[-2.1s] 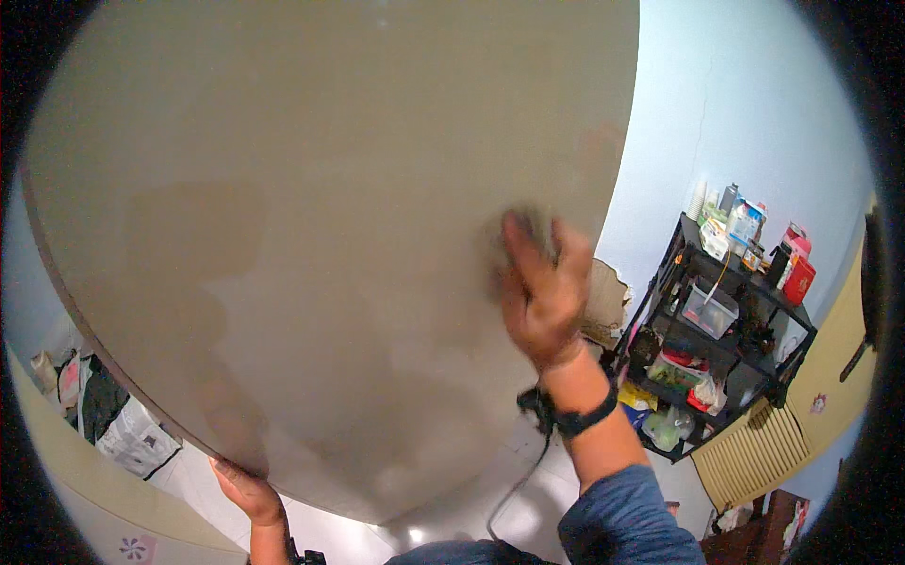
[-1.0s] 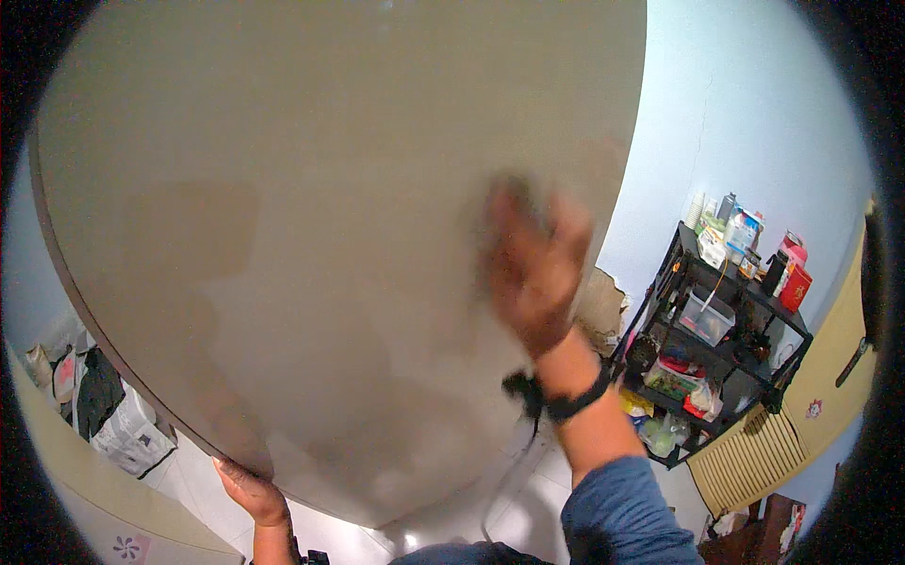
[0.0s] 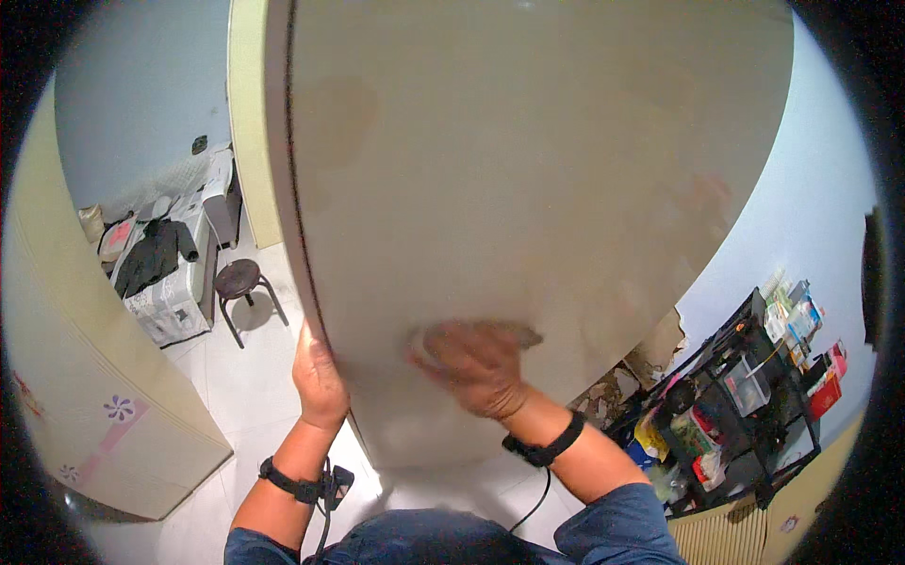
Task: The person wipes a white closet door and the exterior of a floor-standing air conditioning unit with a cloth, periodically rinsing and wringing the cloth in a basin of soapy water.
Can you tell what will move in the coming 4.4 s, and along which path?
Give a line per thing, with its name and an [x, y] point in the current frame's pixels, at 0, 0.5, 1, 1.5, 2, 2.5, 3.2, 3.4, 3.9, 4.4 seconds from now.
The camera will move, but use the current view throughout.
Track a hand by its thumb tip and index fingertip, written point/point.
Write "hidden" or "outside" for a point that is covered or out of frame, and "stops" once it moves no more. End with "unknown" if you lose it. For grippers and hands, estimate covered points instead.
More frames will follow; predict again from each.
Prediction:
grey cleaning cloth: [474, 339] [398, 421] [335, 446] [303, 498] [258, 535] outside outside outside outside hidden
left hand: [315, 345]/[319, 311] [315, 416]/[322, 396] [315, 475]/[326, 464] [296, 503]/[278, 487] [225, 548]/[224, 532] outside outside outside outside unknown
right hand: [440, 366]/[418, 355] [403, 395]/[378, 384] [344, 398]/[298, 421] [297, 472]/[274, 450] [250, 498]/[243, 498] [249, 537]/[252, 547] outside outside outside unknown

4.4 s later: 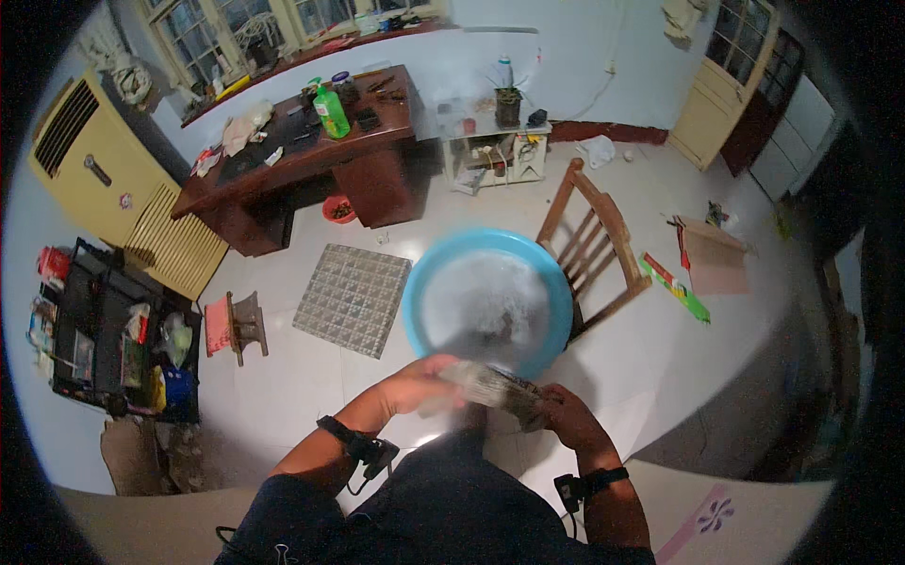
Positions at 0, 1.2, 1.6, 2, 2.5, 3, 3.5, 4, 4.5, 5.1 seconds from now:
grey cleaning cloth: [491, 390] [495, 352] [510, 325] [505, 315] [498, 324] [481, 329] [503, 325] [485, 326] [499, 335] [499, 320]
left hand: [458, 391]/[468, 371] [484, 354]/[476, 352] [527, 329]/[520, 323] [509, 321]/[502, 317] [488, 320]/[484, 312] [475, 306]/[471, 301] [491, 305]/[487, 300] [458, 313]/[453, 316] [490, 340]/[486, 336] [502, 325]/[497, 325]
right hand: [531, 416]/[528, 402] [515, 342]/[521, 330] [516, 324]/[506, 329] [501, 319]/[497, 317] [497, 318]/[490, 328] [487, 315]/[487, 320] [496, 318]/[490, 325] [487, 313]/[476, 321] [501, 327]/[506, 328] [502, 316]/[488, 326]

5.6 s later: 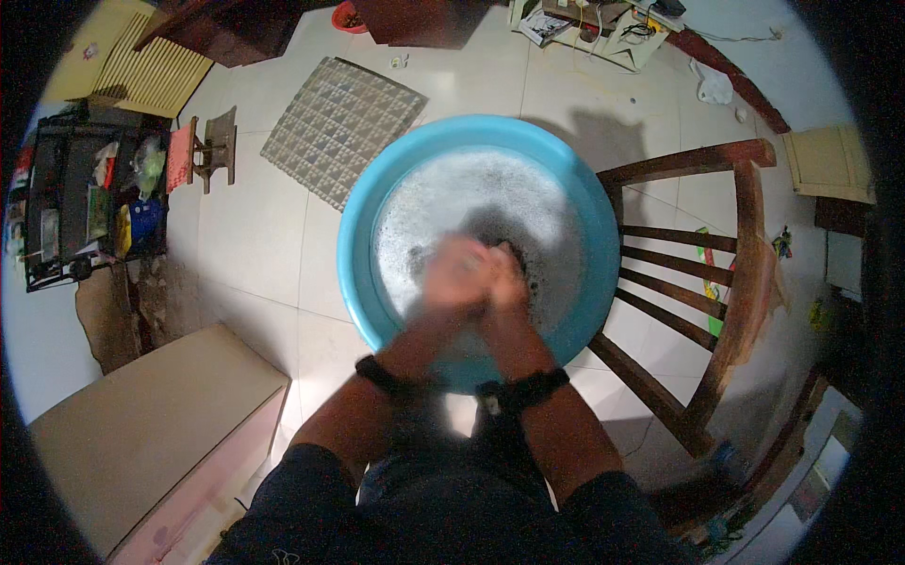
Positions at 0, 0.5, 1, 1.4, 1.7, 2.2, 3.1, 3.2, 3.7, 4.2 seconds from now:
grey cleaning cloth: [495, 261] [506, 254] [478, 259] [512, 287] [489, 293] [484, 267] [502, 277] [499, 276] [487, 281] [481, 271]
left hand: [493, 270]/[489, 267] [496, 266]/[485, 265] [447, 259]/[435, 252] [526, 316]/[517, 304] [489, 287]/[482, 272] [450, 240]/[432, 227] [507, 317]/[509, 300] [505, 284]/[500, 271] [491, 257]/[484, 257] [456, 256]/[443, 250]
right hand: [506, 247]/[484, 249] [516, 243]/[492, 244] [533, 254]/[527, 242] [520, 268]/[510, 260] [511, 258]/[487, 257] [533, 263]/[512, 259] [526, 250]/[494, 256] [514, 253]/[488, 258] [511, 247]/[485, 246] [524, 250]/[522, 241]

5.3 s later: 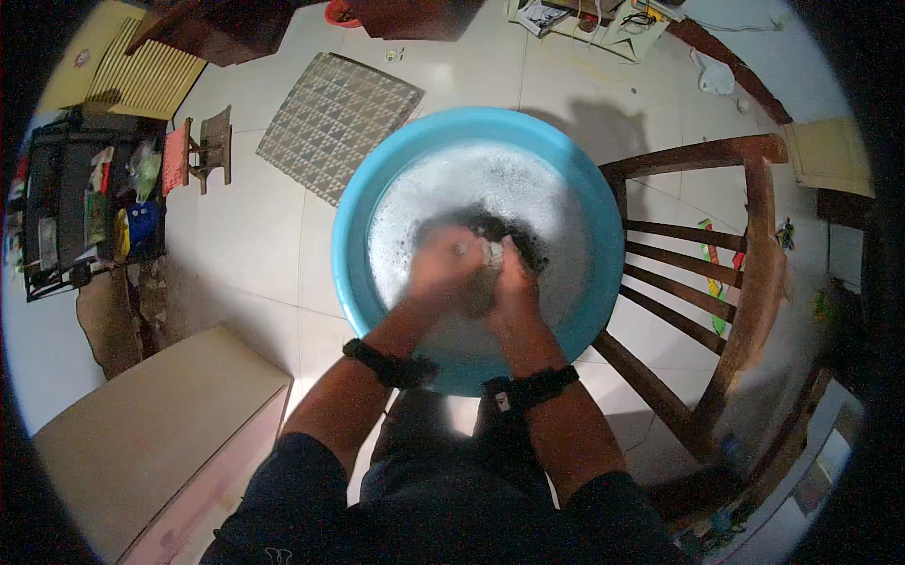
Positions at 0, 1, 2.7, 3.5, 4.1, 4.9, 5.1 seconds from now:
grey cleaning cloth: [485, 271] [491, 269] [486, 266] [495, 265] [506, 299] [546, 270] [529, 292]
left hand: [478, 248]/[471, 246] [506, 263]/[496, 258] [459, 274]/[454, 249] [493, 277]/[484, 244] [495, 306]/[513, 285] [503, 270]/[546, 240] [509, 288]/[540, 264]
right hand: [514, 244]/[486, 243] [494, 259]/[482, 258] [527, 259]/[530, 240] [523, 280]/[513, 256] [488, 335]/[477, 288] [529, 299]/[526, 276] [515, 329]/[514, 310]

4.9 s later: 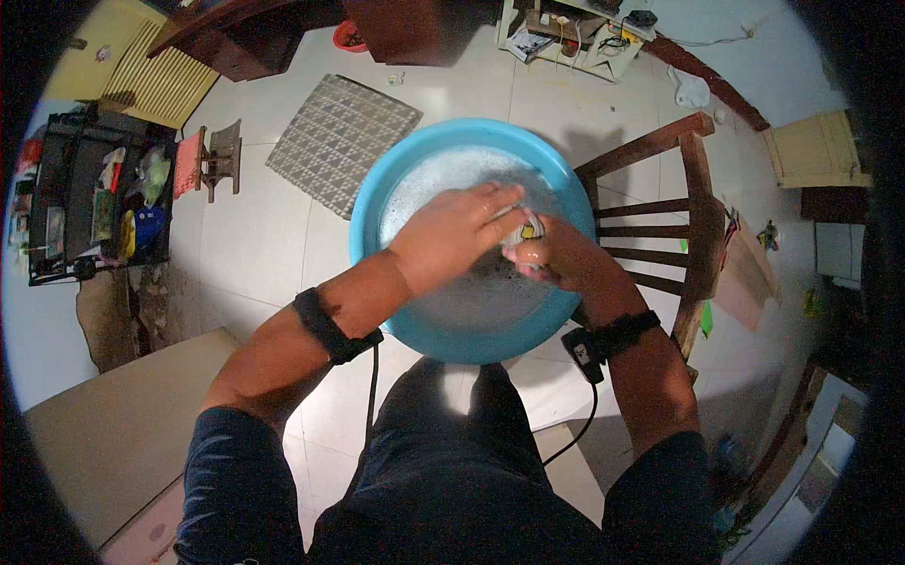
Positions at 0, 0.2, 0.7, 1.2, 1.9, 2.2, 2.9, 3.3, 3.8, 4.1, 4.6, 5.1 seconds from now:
grey cleaning cloth: [523, 233] [511, 252] [514, 271] [509, 268] [393, 210] [283, 186] [209, 138] [196, 124] [196, 90] [212, 78] [202, 69] [202, 60]
left hand: [490, 232]/[521, 206] [496, 248]/[518, 228] [493, 287]/[491, 277] [471, 310]/[483, 246] [280, 271]/[273, 219] [233, 224]/[235, 191] [202, 142]/[215, 132] [192, 123]/[206, 123] [189, 89]/[202, 82] [208, 69]/[218, 67] [207, 45]/[220, 40] [208, 43]/[214, 64]
right hand: [512, 257]/[509, 244] [502, 282]/[501, 272] [498, 297]/[499, 257] [538, 301]/[547, 265] [374, 207]/[392, 183] [270, 179]/[288, 166] [192, 130]/[219, 116] [182, 132]/[204, 112] [198, 86]/[211, 78] [205, 83]/[231, 71] [203, 78]/[218, 72] [192, 64]/[200, 59]

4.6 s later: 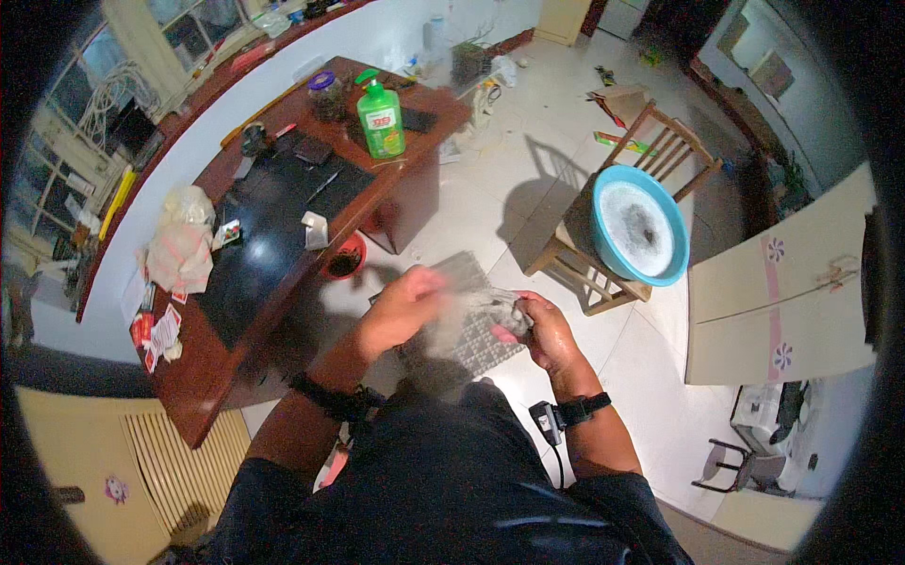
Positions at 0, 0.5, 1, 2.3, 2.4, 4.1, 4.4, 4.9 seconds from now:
grey cleaning cloth: [474, 318] [509, 290] [536, 294] [553, 281] [559, 277] [382, 141] stops
left hand: [442, 300]/[443, 287] [484, 278]/[482, 301] [503, 290]/[505, 274] [561, 345]/[574, 314] [565, 342]/[579, 310] [374, 90]/[385, 84] stops
right hand: [519, 303]/[506, 296] [542, 281]/[532, 277] [581, 270]/[571, 264] [566, 264]/[543, 255] [576, 259]/[547, 247] [357, 143]/[366, 119] [361, 133]/[368, 117] [356, 140]/[366, 119]

